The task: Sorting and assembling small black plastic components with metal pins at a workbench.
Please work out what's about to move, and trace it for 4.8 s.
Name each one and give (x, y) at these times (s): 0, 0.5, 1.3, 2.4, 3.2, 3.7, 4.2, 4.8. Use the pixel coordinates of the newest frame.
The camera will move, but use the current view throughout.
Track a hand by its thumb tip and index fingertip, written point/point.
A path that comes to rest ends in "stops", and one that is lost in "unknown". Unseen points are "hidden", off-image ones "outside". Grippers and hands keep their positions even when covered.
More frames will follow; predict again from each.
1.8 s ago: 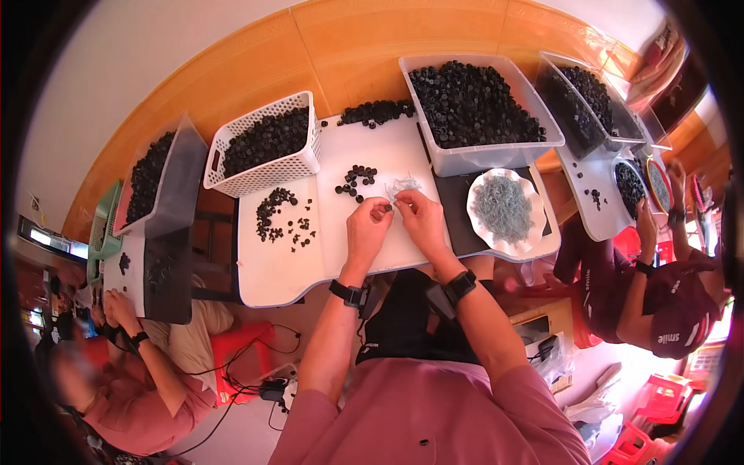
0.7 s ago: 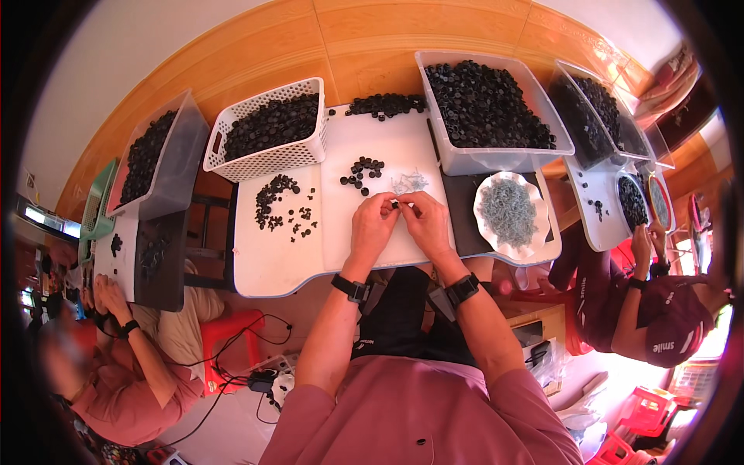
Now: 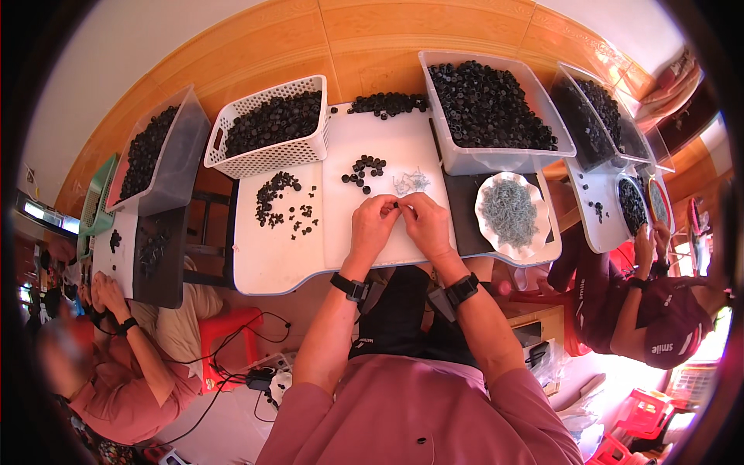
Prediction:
small black plastic cap: (366, 189) (366, 189) (366, 189) (371, 193) (393, 202) stops
left hand: (399, 209)/(395, 199) (400, 208)/(394, 200) (399, 208)/(393, 198) (369, 199)/(366, 188) (394, 209)/(390, 196) stops

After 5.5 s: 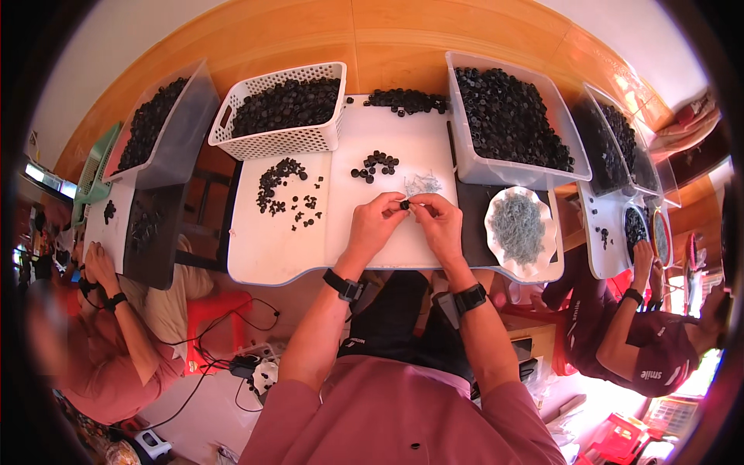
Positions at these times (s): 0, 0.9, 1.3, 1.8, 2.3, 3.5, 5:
right hand: (413, 207)/(413, 202) (415, 207)/(413, 202) (416, 209)/(413, 204) (415, 209)/(413, 205) (416, 209)/(414, 203) (411, 209)/(407, 200) (426, 198)/(428, 190)

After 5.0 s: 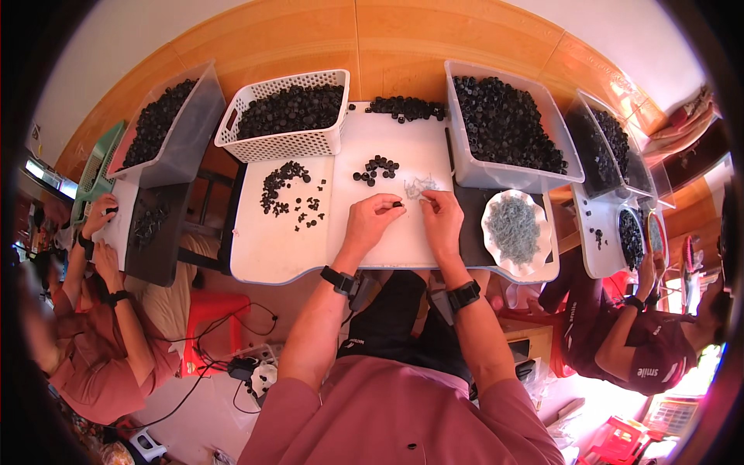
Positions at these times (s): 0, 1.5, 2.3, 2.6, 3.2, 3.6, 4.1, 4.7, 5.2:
small black plastic cap: hidden hidden hidden hidden hidden (355, 175) (371, 184) (391, 196) (402, 206)
left hand: (400, 210)/(398, 203) (395, 202)/(391, 193) (397, 204)/(394, 194) (399, 201)/(396, 193) (334, 102)/(323, 88) (356, 181)/(357, 169) (373, 178)/(365, 173) (396, 201)/(391, 191) (404, 210)/(400, 200)
right hand: (425, 202)/(426, 194) (420, 200)/(419, 193) (425, 196)/(427, 196) (426, 200)/(430, 201) (422, 199)/(422, 197) (425, 200)/(425, 196) (423, 200)/(424, 196) (419, 201)/(420, 197) (413, 206)/(411, 203)

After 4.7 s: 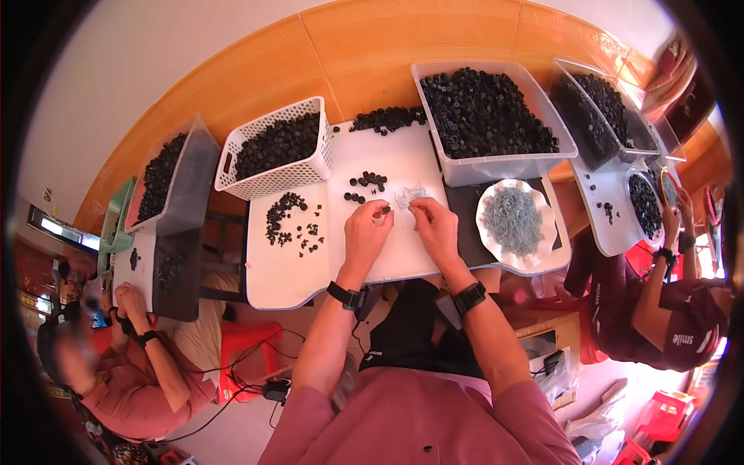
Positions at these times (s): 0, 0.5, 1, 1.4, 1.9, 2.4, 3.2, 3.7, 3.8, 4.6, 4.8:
small black plastic cap: (386, 209) (397, 218) (398, 218) (397, 218) (398, 221) (400, 213) hidden hidden hidden hidden hidden
small black plastic cap: hidden hidden hidden hidden hidden hidden hidden (375, 201) (384, 207) (396, 218) (397, 218)
left hand: (391, 214)/(385, 205) (401, 221)/(395, 212) (401, 223)/(397, 213) (401, 223)/(398, 214) (401, 223)/(397, 214) (400, 220)/(396, 210) (389, 214)/(384, 201) (377, 210)/(374, 196) (387, 215)/(384, 201) (398, 224)/(393, 211) (399, 223)/(395, 211)

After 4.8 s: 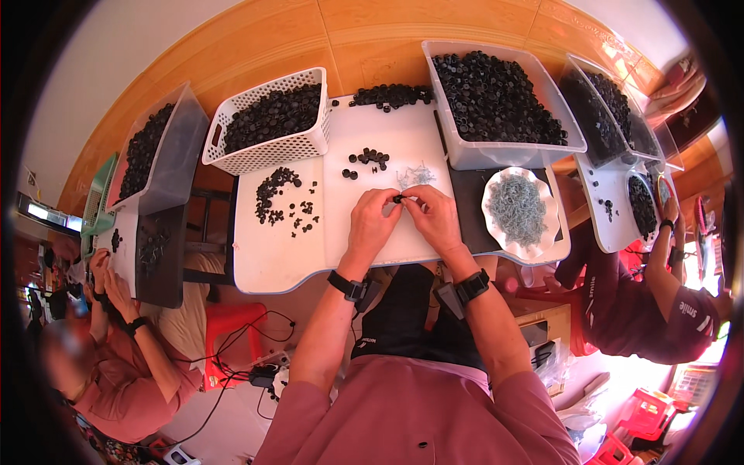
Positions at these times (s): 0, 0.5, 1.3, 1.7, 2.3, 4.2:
right hand: (406, 200)/(407, 193) (408, 199)/(407, 194) (409, 200)/(408, 194) (410, 199)/(408, 194) (406, 204)/(400, 198) (421, 188)/(421, 180)

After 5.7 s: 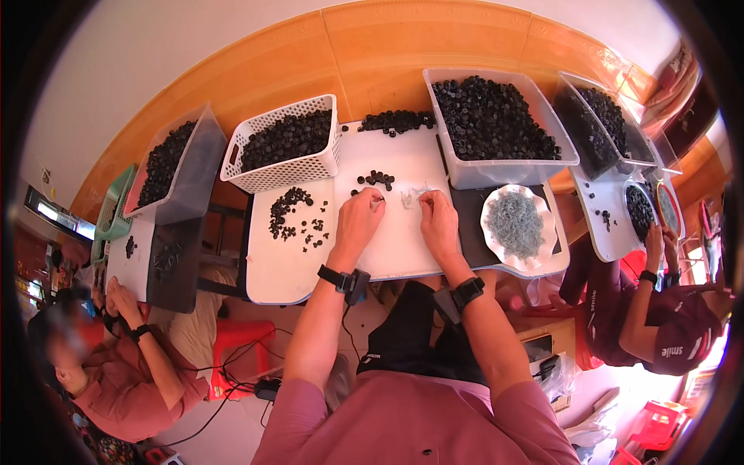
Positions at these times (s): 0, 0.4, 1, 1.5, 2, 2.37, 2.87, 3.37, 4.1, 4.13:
small black plastic cap: (381, 201) (390, 211) (399, 216) stops
thin metal pin: hidden (417, 200) (405, 213) (403, 216) (406, 214) stops
left hand: (382, 206)/(378, 198) (392, 217)/(388, 207) (401, 221)/(400, 212) stops
right hand: (424, 203)/(424, 200) (422, 206)/(419, 198) (408, 213)/(411, 210) (406, 218)/(408, 214) (409, 215)/(411, 211) stops

